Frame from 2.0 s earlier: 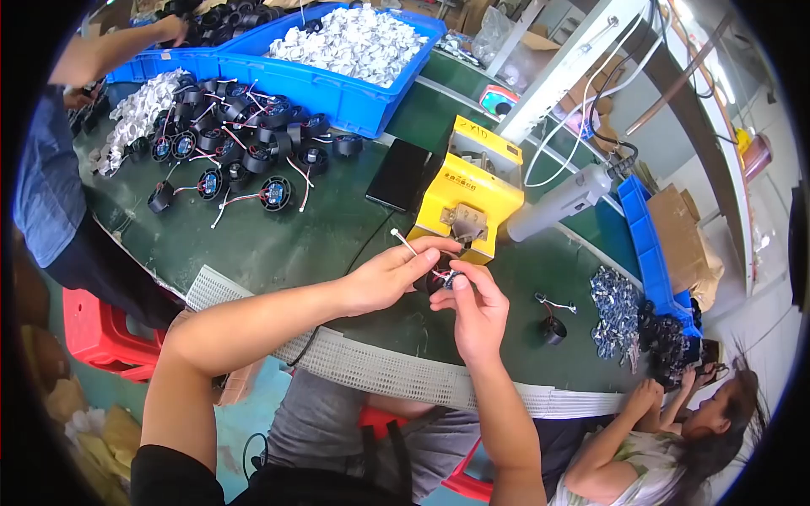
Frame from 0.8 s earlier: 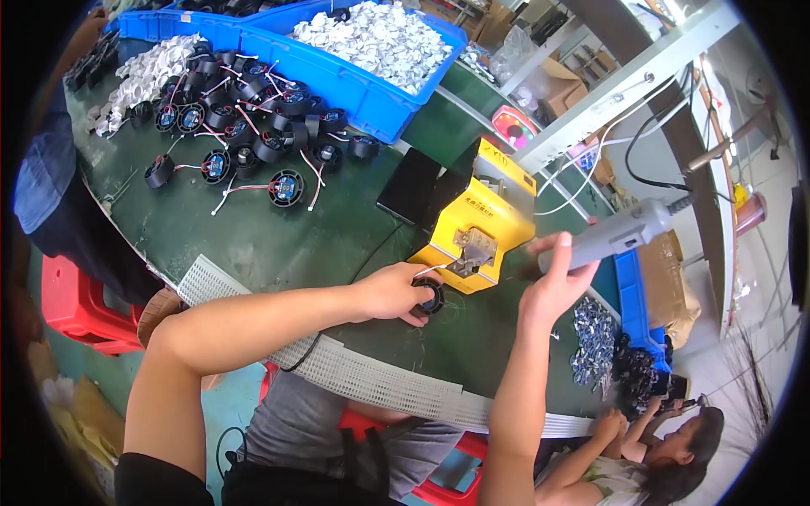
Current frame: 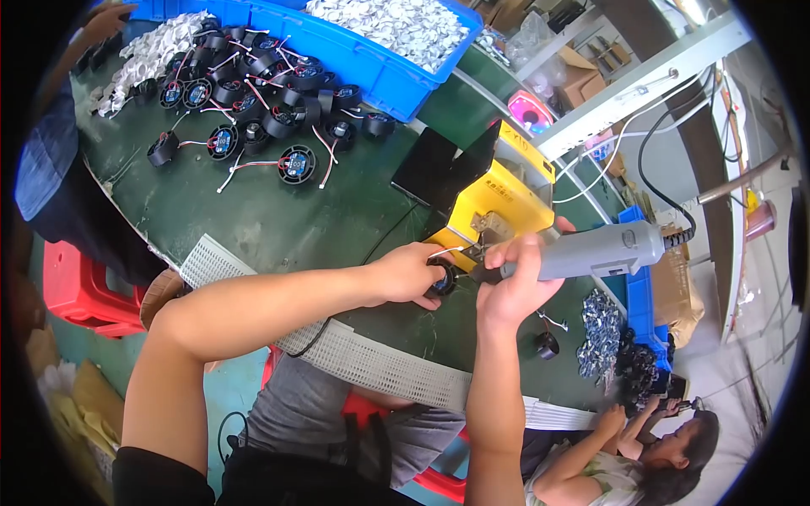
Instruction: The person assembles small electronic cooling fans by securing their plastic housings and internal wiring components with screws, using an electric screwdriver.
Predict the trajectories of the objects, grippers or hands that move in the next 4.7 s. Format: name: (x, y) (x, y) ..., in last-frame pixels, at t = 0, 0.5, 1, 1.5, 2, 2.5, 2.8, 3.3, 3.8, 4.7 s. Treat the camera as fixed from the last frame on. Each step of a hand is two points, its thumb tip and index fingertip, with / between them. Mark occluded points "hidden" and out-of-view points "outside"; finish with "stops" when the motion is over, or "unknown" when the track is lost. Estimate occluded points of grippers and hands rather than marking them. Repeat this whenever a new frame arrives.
grey electric screwdriver: (582, 253) (560, 254) (555, 254) (562, 256) (555, 253) (541, 260) (586, 232) stops
black round fan with wires: (440, 277) (437, 278) (437, 277) (440, 277) (440, 278) (428, 277) (328, 112) hidden hidden hidden
black round fan with wires: (545, 345) (545, 345) (545, 345) (545, 345) (545, 345) (545, 345) (549, 340) (467, 329) (452, 296) (439, 295)
left hand: (443, 274)/(452, 267) (442, 273)/(451, 270) (443, 273)/(451, 269) (442, 273)/(453, 270) (442, 273)/(451, 272) (437, 271)/(445, 269) (342, 120)/(324, 66) (451, 351)/(489, 308) (451, 328)/(475, 283) (461, 257)/(464, 281)
right hand: (529, 233)/(558, 215) (499, 242)/(528, 219) (494, 243)/(520, 221) (505, 245)/(532, 221) (497, 243)/(522, 221) (466, 254)/(502, 225) (539, 333)/(562, 325) (477, 330)/(502, 289) (491, 296)/(495, 284) (445, 301)/(455, 302)

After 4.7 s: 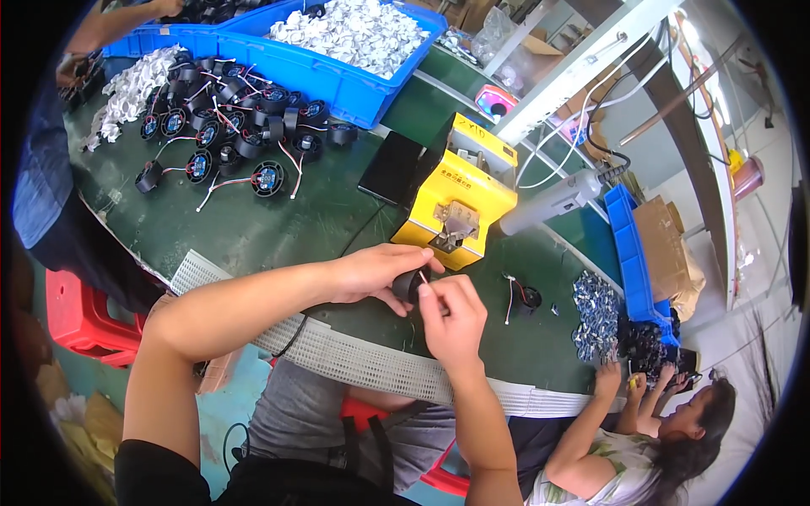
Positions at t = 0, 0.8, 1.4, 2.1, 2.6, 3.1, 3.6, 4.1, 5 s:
grey electric screwdriver: (549, 205) (549, 205) (549, 205) (574, 199) (560, 217) (545, 213) (520, 236) (507, 245) (555, 220)
black round fan with wires: (411, 286) (431, 271) (433, 280) (417, 286) (416, 280) (415, 279) (414, 279) (408, 278) (325, 176)
black round fan with wires: (528, 300) (528, 300) (528, 300) (528, 300) (528, 300) (528, 300) (528, 300) (528, 300) (437, 297)
left hand: (429, 247)/(438, 272) (426, 252)/(451, 232) (444, 286)/(457, 253) (423, 283)/(432, 276) (421, 276)/(428, 273) (421, 274)/(427, 270) (419, 273)/(427, 271) (415, 269)/(421, 272) (432, 324)/(462, 280)
right hand: (419, 292)/(429, 292) (448, 286)/(454, 273) (441, 280)/(451, 263) (526, 190)/(557, 173) (504, 199)/(535, 181) (490, 204)/(523, 183) (460, 234)/(491, 210) (433, 250)/(468, 216) (447, 295)/(455, 267)

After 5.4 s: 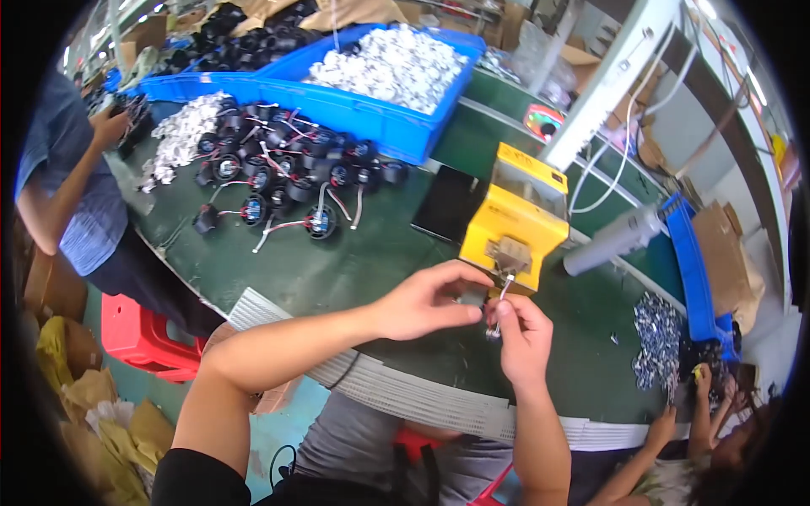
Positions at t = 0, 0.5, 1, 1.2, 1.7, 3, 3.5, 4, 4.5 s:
grey electric screwdriver: (613, 240) (613, 240) (613, 240) (613, 240) (613, 240) (623, 233) (592, 221) (560, 272) (552, 273)
black round fan with wires: (491, 310) (461, 310) (472, 319) (472, 302) (472, 302) (465, 318) stops
left hand: (473, 314)/(489, 283) (460, 270)/(484, 293) (481, 296)/(498, 297) (476, 282)/(497, 281) (470, 292)/(494, 278) (469, 315)/(481, 305) (471, 312)/(481, 305) stops
right hand: (499, 305)/(489, 306) (478, 323)/(483, 331) (487, 314)/(488, 321) (492, 322)/(516, 305) (501, 316)/(506, 304) (579, 241)/(610, 223) (544, 219)/(567, 203) (513, 270)/(547, 239) (507, 273)/(537, 241)

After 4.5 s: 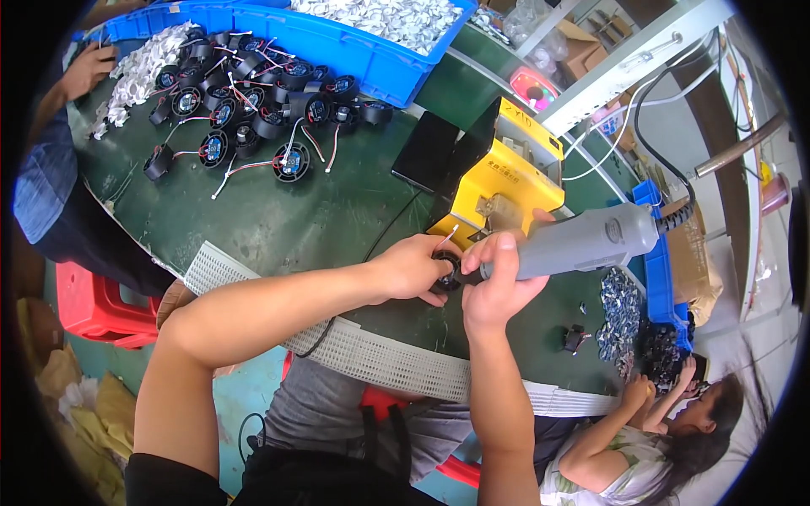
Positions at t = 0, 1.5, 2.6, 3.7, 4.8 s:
grey electric screwdriver: (573, 244) (654, 250) stops
black round fan with wires: (444, 271) (278, 145) stops
black round fan with wires: (573, 338) (546, 343) (482, 280) (461, 268) (478, 272)
left hand: (452, 265)/(462, 264) (478, 291)/(484, 261) (455, 299)/(492, 281) (455, 231)/(476, 239) (472, 283)/(491, 240)
right hand: (506, 234)/(537, 204) (527, 334)/(555, 314) (479, 280)/(473, 272) (470, 276)/(488, 263) (474, 271)/(494, 255)

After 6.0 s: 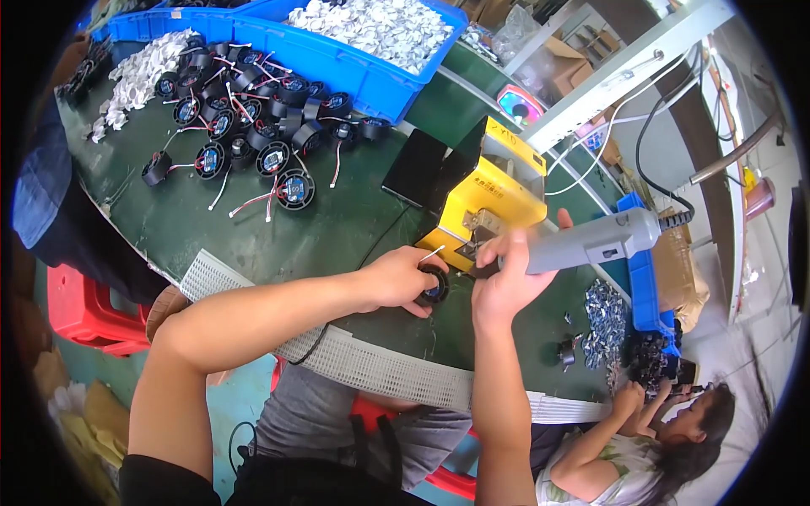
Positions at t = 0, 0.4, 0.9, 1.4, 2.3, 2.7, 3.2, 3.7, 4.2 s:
grey electric screwdriver: (581, 244) (557, 256) (553, 254) (537, 255) (596, 222) stops
black round fan with wires: (432, 283) (432, 284) (431, 284) (429, 285) (227, 96) stops
black round fan with wires: (566, 352) (566, 352) (566, 352) (566, 352) (484, 318) (439, 264) (430, 262) (415, 264) (413, 270)
left hand: (436, 282)/(445, 275) (439, 281)/(447, 278) (437, 280)/(448, 279) (441, 280)/(446, 282) (470, 330)/(492, 293) (450, 294)/(473, 247) (446, 282)/(462, 247) (428, 226)/(447, 250) (431, 230)/(446, 260)
right hand: (517, 228)/(557, 208) (487, 249)/(526, 222) (486, 248)/(521, 221) (465, 254)/(502, 227) (468, 336)/(497, 341) (480, 269)/(489, 247) (448, 288)/(448, 267) (451, 287)/(452, 290) (433, 291)/(447, 296)

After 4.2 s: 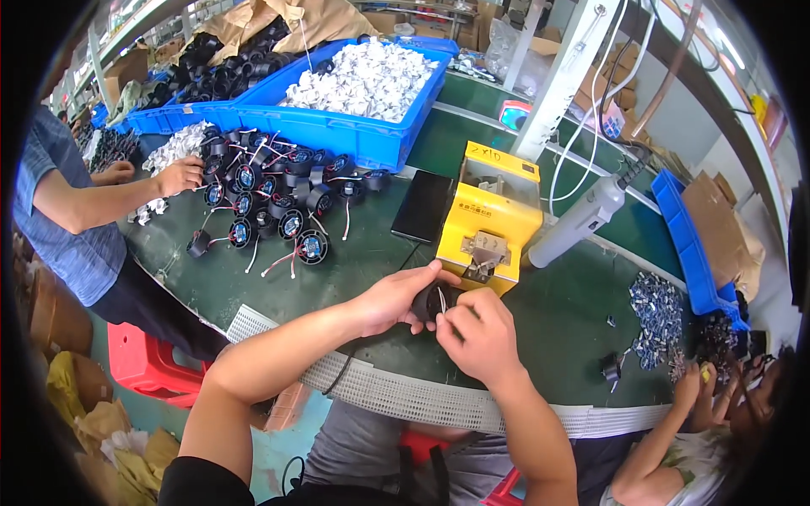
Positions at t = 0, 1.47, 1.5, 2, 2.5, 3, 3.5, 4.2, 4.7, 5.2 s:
grey electric screwdriver: (577, 221) (577, 221) (577, 221) (561, 203) (544, 254) (522, 257) (517, 254) (562, 254) stops
black round fan with wires: (433, 301) (449, 310) (450, 310) (451, 310) (453, 306) (450, 309) (425, 302) hidden hidden hidden
black round fan with wires: (611, 368) (611, 368) (611, 368) (611, 368) (611, 368) (611, 368) (611, 368) (548, 353) (473, 347) (464, 341)
left hand: (433, 261)/(457, 287) (455, 308)/(464, 290) (454, 308)/(463, 292) (452, 307)/(462, 297) (453, 302)/(464, 294) (452, 302)/(462, 299) (430, 294)/(441, 287) (461, 363)/(487, 315) (469, 366)/(487, 323) (453, 355)/(486, 336)
right hand: (442, 317)/(456, 320) (525, 258)/(552, 243) (531, 244)/(556, 229) (512, 213)/(549, 186) (490, 258)/(526, 226) (469, 265)/(505, 229) (455, 286)/(488, 245) (541, 361)/(570, 347) (490, 366)/(524, 336) (517, 320)/(512, 307)

